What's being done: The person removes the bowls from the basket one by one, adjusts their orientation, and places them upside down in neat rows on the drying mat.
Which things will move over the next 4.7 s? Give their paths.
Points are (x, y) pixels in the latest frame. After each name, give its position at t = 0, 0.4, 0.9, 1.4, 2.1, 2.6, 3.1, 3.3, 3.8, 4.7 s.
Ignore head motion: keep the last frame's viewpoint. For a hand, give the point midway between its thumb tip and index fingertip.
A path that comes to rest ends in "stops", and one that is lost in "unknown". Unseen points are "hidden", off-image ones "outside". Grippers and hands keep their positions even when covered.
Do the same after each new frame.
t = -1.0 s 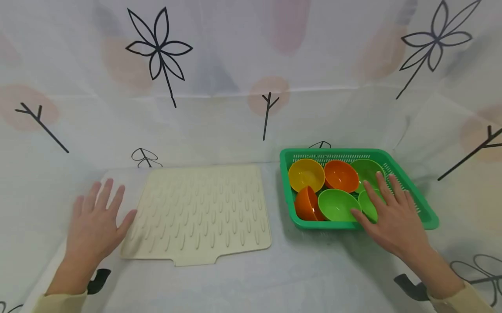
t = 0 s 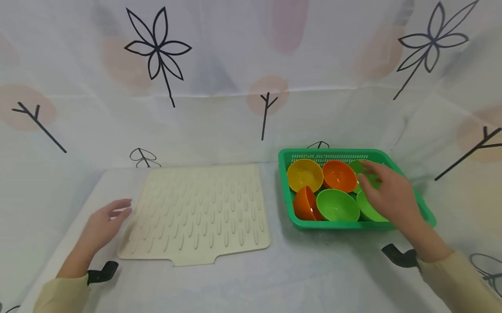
yellow plastic bowl: (305, 177) (305, 177) (305, 177) (305, 177) (306, 175) (308, 165) (305, 164) (303, 168) (292, 179) (252, 198)
left hand: (136, 206) (139, 211) (139, 216) (140, 217) (140, 219) (139, 218) (138, 219) (139, 212) (170, 200) (235, 204)
right hand: (369, 170) (359, 157) (333, 155) (320, 164) (325, 163) (330, 158) (328, 159) (326, 162) (313, 172) (274, 190)

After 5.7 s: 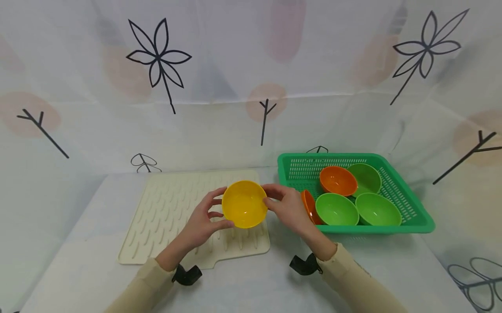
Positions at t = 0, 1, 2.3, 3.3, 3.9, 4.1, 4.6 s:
yellow plastic bowl: (245, 204) (242, 203) (238, 205) (238, 207) (230, 208) (222, 206) (202, 200)
left hand: (238, 206) (239, 208) (234, 210) (235, 206) (230, 207) (223, 206) (203, 199)
right hand: (268, 195) (267, 197) (257, 203) (255, 206) (248, 207) (243, 207) (223, 204)

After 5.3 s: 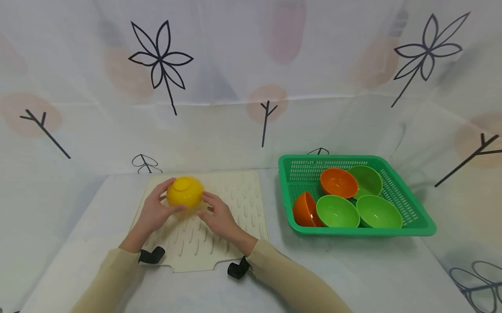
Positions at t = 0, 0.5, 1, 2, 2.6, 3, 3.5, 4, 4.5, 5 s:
yellow plastic bowl: (186, 194) (178, 189) (167, 185) stops
left hand: (186, 192) (179, 188) (166, 183) stops
right hand: (205, 203) (199, 197) (188, 197) (181, 199) (184, 193) (192, 189) (245, 184) (298, 173) (309, 188) (311, 196)

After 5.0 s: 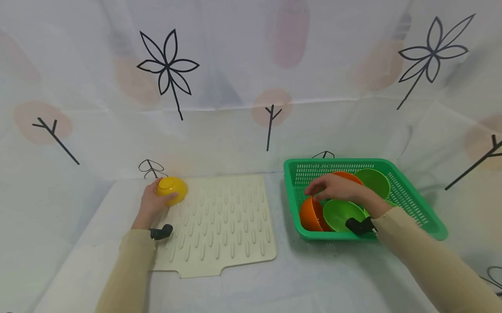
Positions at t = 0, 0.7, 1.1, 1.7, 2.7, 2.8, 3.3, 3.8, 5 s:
orange plastic bowl: (314, 215) (313, 212) (312, 196) (309, 185) (285, 214) (282, 216) (267, 221) (260, 219) (256, 219)
left hand: (174, 186) (173, 186) (174, 186) (174, 186) (202, 187) (213, 193) (255, 220) (257, 219) (251, 216)
right hand: (317, 199) (317, 197) (318, 180) (323, 171) (298, 198) (295, 200) (282, 204) (277, 205) (277, 204)

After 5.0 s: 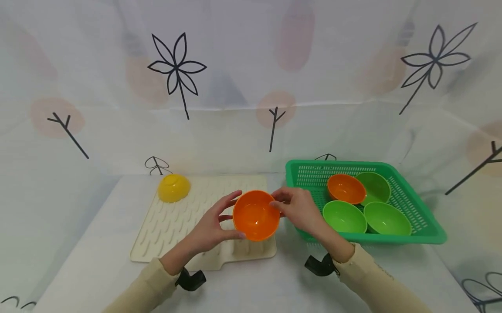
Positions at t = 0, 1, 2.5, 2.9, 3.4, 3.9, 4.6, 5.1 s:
orange plastic bowl: (256, 216) (248, 206) (235, 204) (227, 201) (219, 195) (212, 191) stops
left hand: (252, 213) (245, 212) (235, 199) (231, 197) (222, 192) (214, 189) stops
right hand: (277, 203) (271, 206) (253, 201) (245, 197) (236, 192) (231, 193) (230, 197) (232, 193)

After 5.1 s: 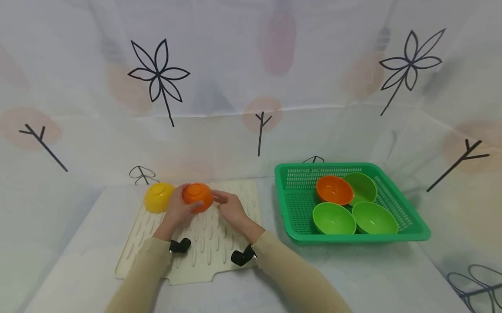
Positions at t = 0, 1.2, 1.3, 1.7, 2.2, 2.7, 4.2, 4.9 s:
green plastic bowl: (334, 219) (334, 219) (334, 219) (334, 219) (334, 218) (326, 214) (303, 185) (275, 198)
right hand: (222, 199) (313, 175) (317, 180) (323, 203) (324, 207) (326, 198) (320, 175) (292, 188)

